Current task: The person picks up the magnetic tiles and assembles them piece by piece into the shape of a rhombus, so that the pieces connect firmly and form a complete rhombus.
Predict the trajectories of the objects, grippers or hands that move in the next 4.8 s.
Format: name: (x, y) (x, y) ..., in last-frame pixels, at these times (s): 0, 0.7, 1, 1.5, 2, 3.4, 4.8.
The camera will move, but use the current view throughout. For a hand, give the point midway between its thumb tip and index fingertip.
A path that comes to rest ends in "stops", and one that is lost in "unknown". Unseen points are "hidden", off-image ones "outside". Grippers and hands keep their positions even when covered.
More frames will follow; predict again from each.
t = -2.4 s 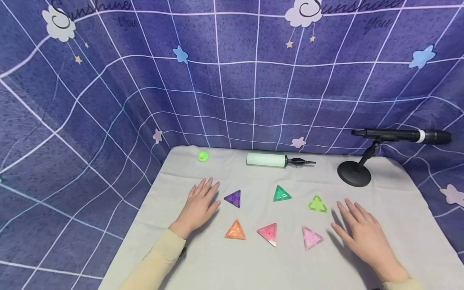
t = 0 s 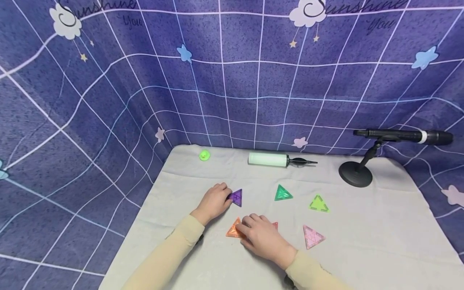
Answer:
orange triangular magnetic tile: (235, 230) (235, 230) (235, 228) (237, 224) (238, 217) (236, 200) (236, 199)
right hand: (233, 234) (234, 233) (235, 232) (235, 227) (236, 220) (235, 204) (235, 201)

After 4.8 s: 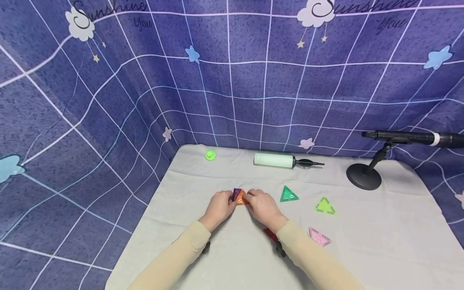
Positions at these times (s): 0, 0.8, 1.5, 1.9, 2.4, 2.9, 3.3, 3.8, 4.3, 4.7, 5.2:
dark green triangular magnetic tile: (289, 195) (288, 195) (288, 195) (287, 195) (280, 195) (272, 194) (266, 193) (260, 193) (255, 193) (251, 192) (248, 192)
right hand: (240, 201) (261, 192) (284, 194) (284, 195) (275, 194) (269, 193) (264, 194) (258, 198) (253, 199) (248, 198) (246, 199)

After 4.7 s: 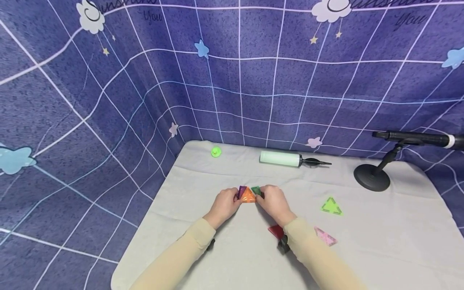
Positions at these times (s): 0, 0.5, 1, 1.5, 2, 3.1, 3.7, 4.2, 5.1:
red triangular magnetic tile: (276, 231) (276, 231) (276, 231) (276, 231) (276, 231) (276, 231) (276, 231) (286, 233) (286, 233)
left hand: (234, 200) (234, 200) (235, 200) (236, 200) (236, 200) (242, 209) (269, 228) stops
right hand: (254, 196) (252, 197) (249, 195) (248, 196) (247, 196) (261, 196) (300, 194) (321, 199) (326, 206)

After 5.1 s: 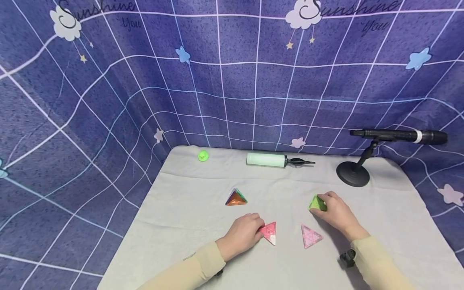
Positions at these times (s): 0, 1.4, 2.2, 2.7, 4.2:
red triangular magnetic tile: (270, 232) (269, 225) (270, 210) (273, 206) (277, 204)
lime green triangular magnetic tile: (317, 204) (302, 205) (290, 207) (285, 207) (283, 208)
left hand: (259, 230) (256, 225) (258, 215) (264, 210) (269, 213)
right hand: (310, 203) (294, 203) (281, 206) (276, 207) (276, 208)

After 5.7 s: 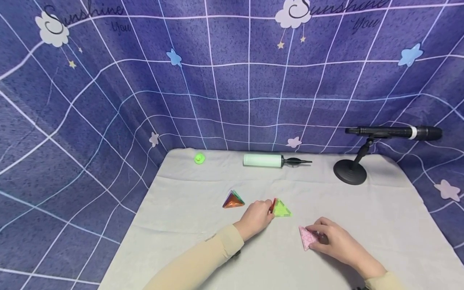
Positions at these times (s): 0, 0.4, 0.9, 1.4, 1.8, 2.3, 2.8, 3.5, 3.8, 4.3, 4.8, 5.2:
light pink triangular magnetic tile: (307, 238) (307, 237) (309, 228) (308, 217) (308, 214) (304, 207) (293, 202) (288, 203) (287, 203) stops
right hand: (303, 237) (304, 237) (305, 227) (307, 215) (307, 214) (301, 209) (288, 203) (283, 203) (283, 204) (282, 206) stops

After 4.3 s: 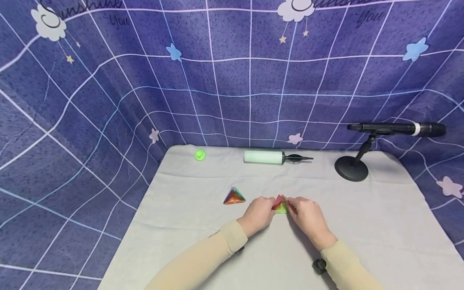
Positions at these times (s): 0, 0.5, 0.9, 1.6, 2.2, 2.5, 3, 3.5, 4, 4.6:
purple triangular magnetic tile: (230, 194) (230, 194) (230, 194) (230, 194) (230, 194) (230, 194) (230, 195) (231, 199) (237, 202) (244, 204)
orange triangular magnetic tile: (234, 199) (234, 199) (234, 199) (234, 199) (234, 199) (234, 199) (235, 200) (237, 201) (243, 202) (251, 203)
dark green triangular magnetic tile: (239, 193) (239, 193) (239, 193) (239, 193) (239, 193) (239, 193) (239, 194) (239, 194) (242, 194) (248, 195)
left hand: (269, 210) (269, 210) (268, 211) (244, 186) (222, 181) (225, 187) (228, 190) (226, 194) (229, 199) (241, 201)
right hand: (283, 204) (283, 204) (283, 205) (288, 195) (281, 198) (280, 199) (280, 200) (284, 202) (285, 206) (273, 205)

